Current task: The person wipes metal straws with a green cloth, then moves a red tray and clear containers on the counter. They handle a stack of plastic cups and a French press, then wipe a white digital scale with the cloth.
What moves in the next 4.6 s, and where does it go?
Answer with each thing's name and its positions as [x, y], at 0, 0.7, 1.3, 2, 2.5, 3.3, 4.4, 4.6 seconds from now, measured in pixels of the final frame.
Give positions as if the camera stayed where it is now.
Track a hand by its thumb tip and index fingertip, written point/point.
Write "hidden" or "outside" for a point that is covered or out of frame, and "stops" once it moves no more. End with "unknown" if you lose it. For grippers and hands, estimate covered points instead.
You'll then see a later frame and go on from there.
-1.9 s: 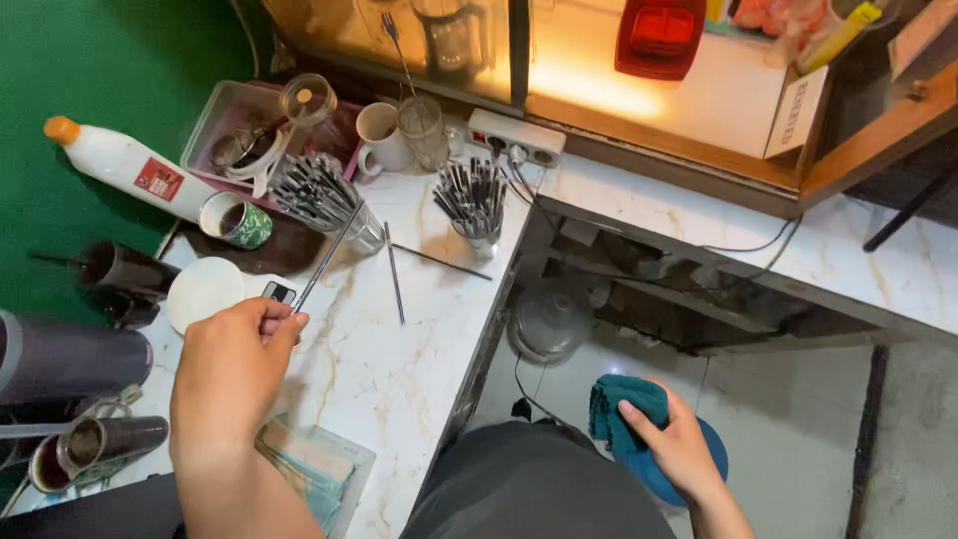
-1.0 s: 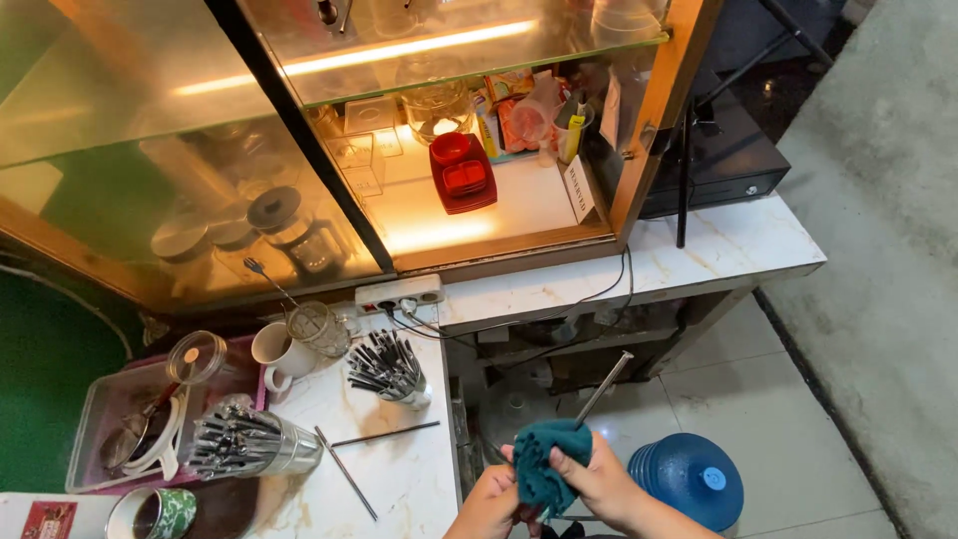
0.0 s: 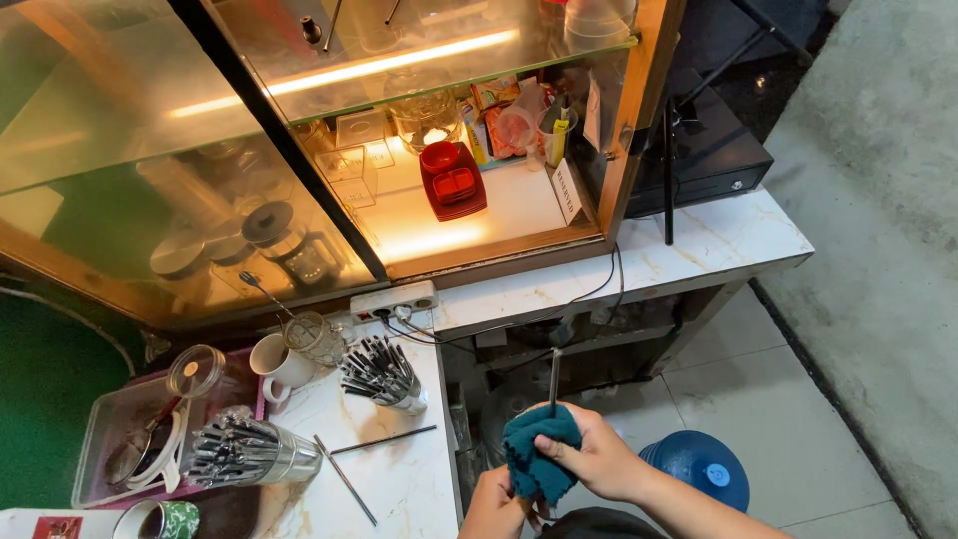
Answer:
green cloth: [540, 451] [540, 462] [601, 399] [557, 443] [556, 457] [556, 500] [665, 358] [650, 362]
metal straw: [551, 416] [524, 472] [460, 421] [594, 412] [593, 420] [597, 440] [317, 434] hidden
left hand: [539, 480]/[546, 481] [535, 467]/[529, 455] [403, 456]/[409, 441] [530, 469]/[532, 459] [538, 478]/[544, 472] [551, 480]/[567, 489] [276, 481]/[283, 498] [344, 386]/[337, 421]
right hand: [540, 437]/[524, 426] [555, 468]/[535, 445] [597, 400]/[584, 370] [552, 439]/[531, 416] [546, 460]/[525, 443] [550, 517]/[518, 460] [676, 344]/[643, 339] [658, 350]/[625, 347]

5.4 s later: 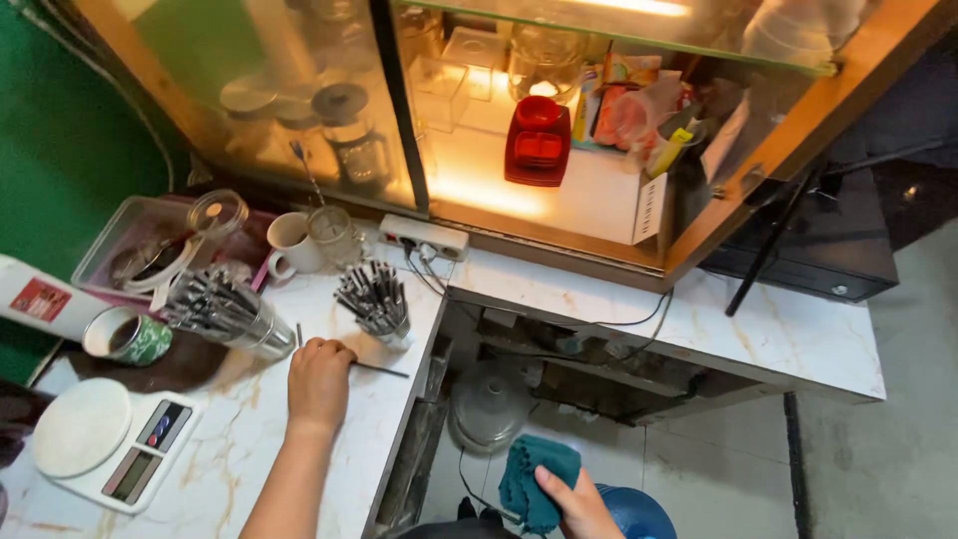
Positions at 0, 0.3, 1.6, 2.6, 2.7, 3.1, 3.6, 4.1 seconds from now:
green cloth: [537, 481] [527, 487] [549, 473] [501, 486] [476, 515] [481, 508] [600, 481] [540, 482]
metal straw: [368, 365] [387, 390] [541, 454] [546, 444] [543, 474] [554, 469] [525, 475] [469, 465]
left hand: [345, 363]/[352, 359] [374, 397]/[375, 381] [466, 466]/[472, 468] [466, 478]/[472, 488] [470, 483]/[481, 489] [473, 486]/[486, 494] [462, 473]/[462, 485] [483, 491]/[493, 453]
right hand: [543, 466]/[530, 450] [532, 484]/[524, 461] [563, 455]/[547, 439] [538, 493]/[519, 436] [494, 511]/[478, 451] [478, 506]/[467, 471] [614, 465]/[589, 434] [573, 469]/[540, 445]

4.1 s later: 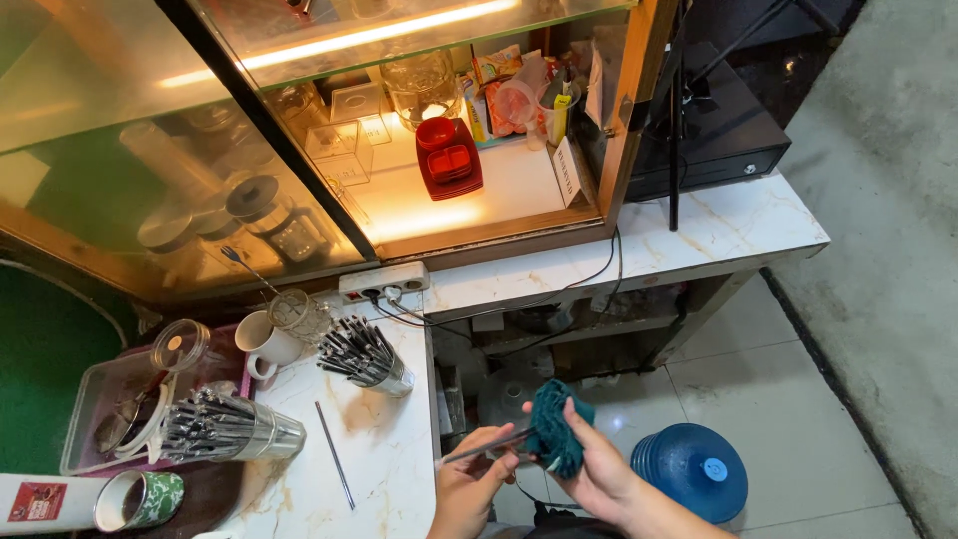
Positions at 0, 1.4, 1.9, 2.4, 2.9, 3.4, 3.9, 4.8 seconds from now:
green cloth: [557, 427] [532, 457] [570, 426] [621, 381] [529, 473] [555, 420] [566, 414] [524, 469]
metal straw: [493, 443] hidden [568, 428] [500, 425] [503, 475] [557, 419] [567, 415] [575, 418]
left hand: [513, 458]/[508, 423] [501, 462]/[508, 451] [511, 466]/[518, 471] [472, 450]/[470, 445] [514, 482]/[503, 467] [519, 471]/[533, 473] [511, 464]/[522, 469] [509, 465]/[516, 471]
right hand: [577, 402]/[544, 398] [541, 452]/[515, 409] [569, 408]/[543, 405] [617, 374]/[612, 343] [529, 492]/[511, 461] [561, 398]/[538, 389] [575, 392]/[551, 381] [520, 453]/[491, 443]

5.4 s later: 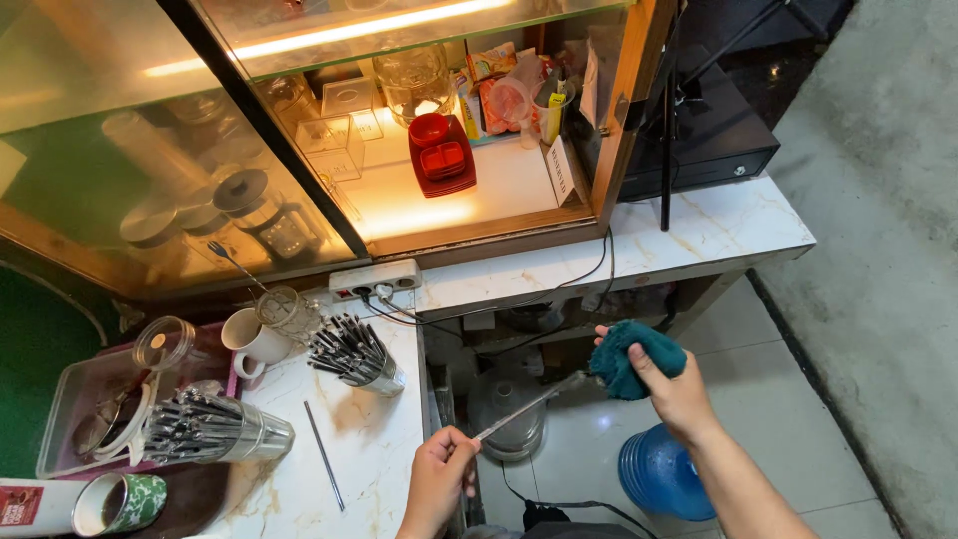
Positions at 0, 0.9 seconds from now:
green cloth: [635, 359] [563, 382]
metal straw: [522, 410] [464, 423]
left hand: [477, 441]/[473, 456] [410, 465]/[402, 475]
right hand: [641, 337]/[611, 329] [585, 390]/[560, 361]

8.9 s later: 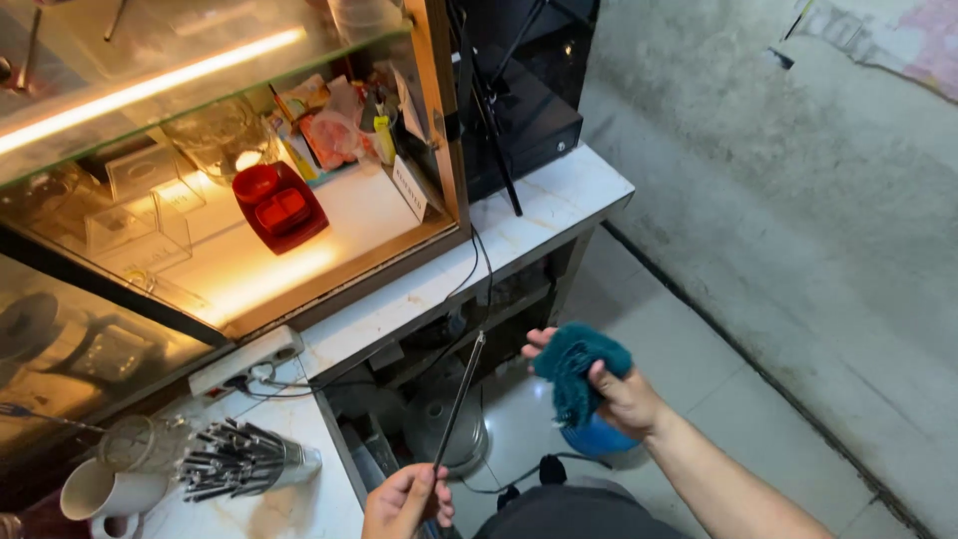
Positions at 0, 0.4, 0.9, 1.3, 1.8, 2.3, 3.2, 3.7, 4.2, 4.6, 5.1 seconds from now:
green cloth: [579, 371] [497, 491] [558, 352] [553, 377] [554, 378] [560, 386] [559, 406] [560, 414] [555, 415] [555, 417] [532, 435]
metal straw: [458, 407] [542, 430] [431, 484] outside outside [197, 523] hidden hidden hidden hidden hidden
left hand: [426, 474]/[441, 477] [477, 486]/[491, 476] unknown
right hand: [598, 368]/[548, 335] [488, 515]/[453, 487] [558, 344]/[519, 343] [547, 360]/[521, 352] [546, 367]/[523, 357] [552, 372]/[528, 362] [554, 393]/[530, 382] [552, 399]/[530, 389] [548, 403]/[526, 392] [547, 404]/[525, 393] [523, 418]/[501, 407]

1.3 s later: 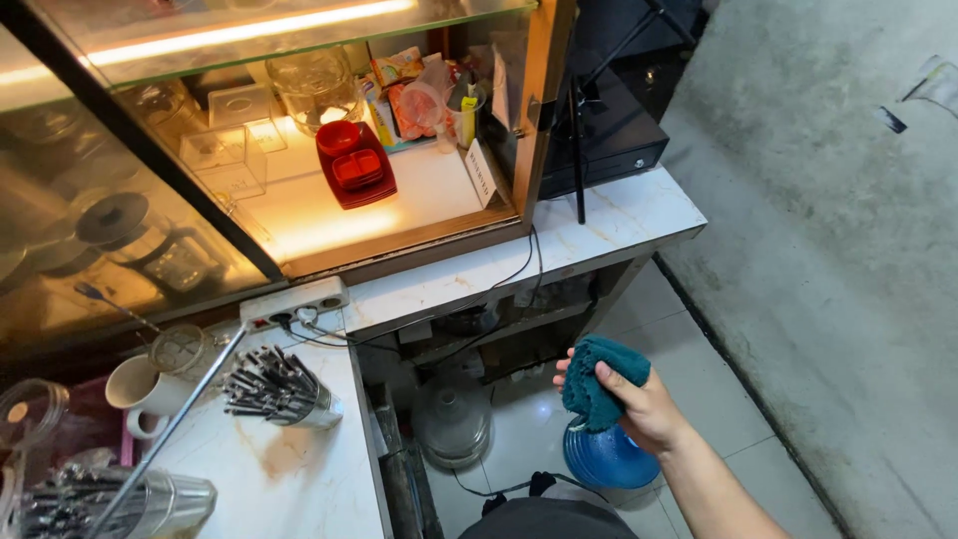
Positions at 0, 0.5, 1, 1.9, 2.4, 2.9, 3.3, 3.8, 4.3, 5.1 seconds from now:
green cloth: [603, 380] [604, 382] [607, 392] [601, 411] [599, 418] [595, 419] [594, 420] [569, 429] [539, 463] [527, 472]
metal straw: [357, 458] [161, 483] [267, 409] hidden hidden hidden hidden hidden hidden hidden
metal straw: hidden hidden hidden hidden hidden hidden hidden hidden [434, 482] [596, 477]
right hand: [602, 362]/[575, 348] [599, 368]/[575, 354] [603, 375]/[579, 360] [600, 396]/[576, 380] [597, 401]/[574, 387] [592, 404]/[569, 389] [591, 404]/[568, 389] [564, 410]/[542, 395] [542, 466]/[512, 437] [512, 481]/[481, 447]

